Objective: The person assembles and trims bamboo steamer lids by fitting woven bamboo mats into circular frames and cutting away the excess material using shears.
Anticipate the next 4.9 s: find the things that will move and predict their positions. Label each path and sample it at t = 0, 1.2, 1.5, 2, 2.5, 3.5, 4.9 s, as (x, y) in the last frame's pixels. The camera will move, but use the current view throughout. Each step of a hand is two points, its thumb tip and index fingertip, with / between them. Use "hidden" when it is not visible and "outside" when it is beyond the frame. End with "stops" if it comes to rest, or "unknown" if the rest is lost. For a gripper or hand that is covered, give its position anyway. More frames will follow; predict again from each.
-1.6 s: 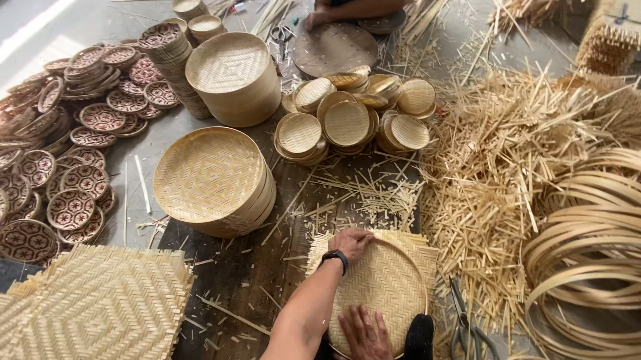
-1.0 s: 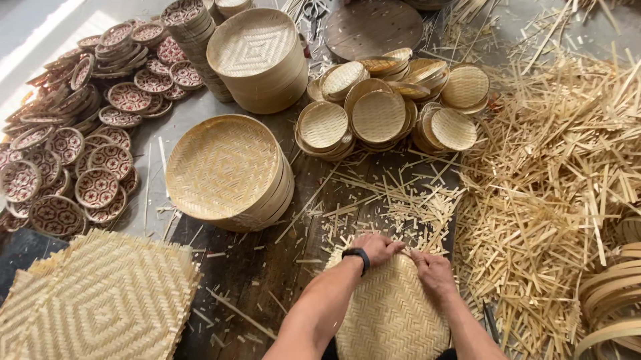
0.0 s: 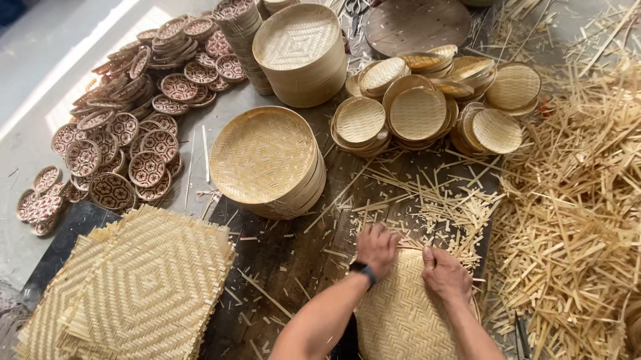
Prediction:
round woven bamboo lid with rim: (406, 305) (416, 307) (407, 318) (392, 301) (398, 322) (397, 337) (398, 325)
round wooden mold: hidden hidden hidden hidden (393, 318) (393, 337) (391, 324)
metal shears: (521, 338) (521, 338) (521, 338) (521, 338) (521, 338) (490, 352) (449, 349)
left hand: (399, 233)/(397, 234) (373, 280)/(354, 256) (338, 273)/(331, 268) (326, 255)/(335, 265) (345, 265)/(342, 271) (385, 331)/(375, 293) outside/(425, 321)
right hand: (427, 250)/(425, 254) (416, 332)/(421, 309) outside/(522, 356) (460, 312)/(440, 312) (466, 342)/(456, 331) (470, 350)/(478, 344) outside

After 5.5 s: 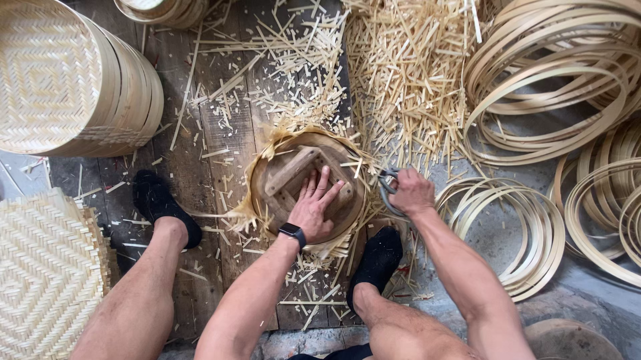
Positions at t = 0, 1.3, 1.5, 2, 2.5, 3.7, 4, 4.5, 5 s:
metal shears: (386, 182) (372, 168) (388, 179) (385, 178) (382, 176) (369, 167) (364, 166) (368, 167) (370, 167)
left hand: (328, 223)/(343, 181) (345, 220)/(325, 177) (336, 233)/(327, 185) (326, 240)/(330, 193) (338, 203)/(309, 162) (318, 227)/(330, 179) (346, 191)/(306, 173) (338, 212)/(313, 171) (329, 226)/(321, 179)
right hand: (394, 179)/(402, 183) (388, 175)/(392, 167) (402, 186)/(410, 182) (397, 183)/(405, 177) (397, 187)/(406, 175) (380, 172)/(387, 169) (390, 181)/(398, 174) (393, 177)/(398, 163) (378, 169)/(395, 163)

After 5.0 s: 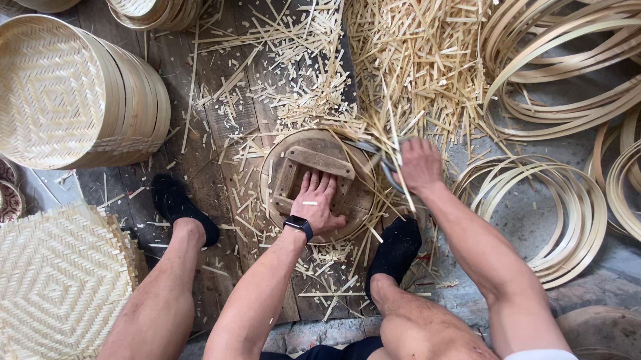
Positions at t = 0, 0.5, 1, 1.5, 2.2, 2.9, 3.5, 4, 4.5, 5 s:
round woven bamboo lid with rim: (317, 185) (317, 188) (313, 188) (313, 188) (320, 190) (320, 189) (329, 170) (328, 170) (336, 152) (259, 142)
round wooden mold: (317, 185) (316, 188) (313, 187) (315, 186) (315, 186) (315, 186) (315, 186) (315, 186) (339, 189) (360, 193)
metal shears: (381, 155) (377, 153) (388, 151) (420, 149) stops
left hand: (342, 221)/(330, 173) (327, 232)/(335, 182) (311, 236)/(333, 192) (317, 129)/(312, 122) (326, 118)/(317, 123) (265, 171)/(262, 178) (300, 220)/(299, 225) (297, 215)/(295, 220) (310, 219)/(293, 184) (173, 148)/(199, 165)
right hand: (390, 157)/(408, 148) (391, 154)/(405, 148) (406, 155)/(417, 163) (407, 180)/(411, 179) (365, 193)/(378, 191) (373, 208)/(379, 201) (381, 196)/(382, 195) (380, 192)/(391, 180) (360, 170)/(333, 156) (407, 182)/(378, 175)

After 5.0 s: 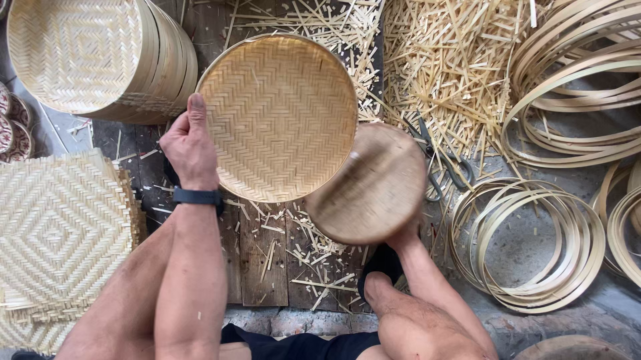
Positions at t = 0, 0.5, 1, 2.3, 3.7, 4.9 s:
round woven bamboo lid with rim: (276, 118) (326, 155) (341, 132) (26, 52) (81, 81) (81, 81)
round wooden mold: (368, 185) (330, 183) (279, 181) stops
square woven bamboo mat: (52, 235) (52, 235) (52, 235) (52, 235) (52, 235) (339, 167)
left hand: (196, 100)/(215, 125) (272, 115)/(267, 124) (347, 206)/(358, 183) (120, 105)/(97, 84) outside (279, 180)/(266, 184)
right hand: (412, 186)/(383, 175) (396, 212)/(394, 215) (388, 210)/(389, 213) (394, 202)/(396, 206) (396, 198)/(396, 201) (332, 209)/(332, 177)

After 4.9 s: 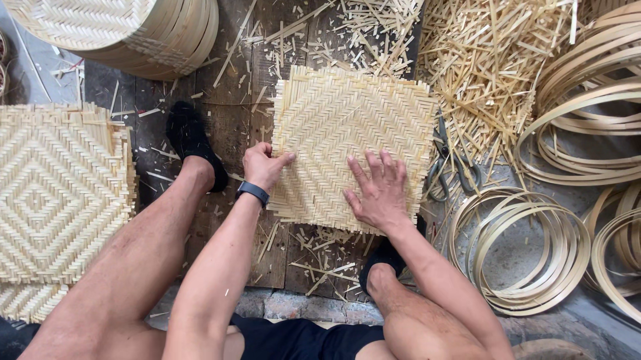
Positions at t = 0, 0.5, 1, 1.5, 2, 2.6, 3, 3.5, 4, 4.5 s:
square woven bamboo mat: (353, 150) (379, 146) (345, 145) (346, 135) (355, 133) (358, 142) stops
thin bamboo hoop: hidden hidden hidden hidden (587, 280) (554, 167) (425, 166) (389, 199) (392, 178) (390, 137)
left hand: (291, 155)/(276, 157) (331, 189)/(330, 188) (290, 151)/(282, 145) (348, 199)/(354, 145) (354, 207)/(352, 148) (387, 141)/(394, 129) (324, 122)/(339, 142) (312, 134)/(307, 157) (300, 129)/(300, 155) (279, 141)/(292, 165)
right hand: (346, 192)/(352, 158) (348, 192)/(356, 164) (343, 189)/(353, 154) (400, 182)/(418, 161) (531, 284)/(537, 280) outside (554, 166)/(515, 165) (489, 147)/(490, 176) (512, 152)/(497, 182) (501, 146)/(474, 168)

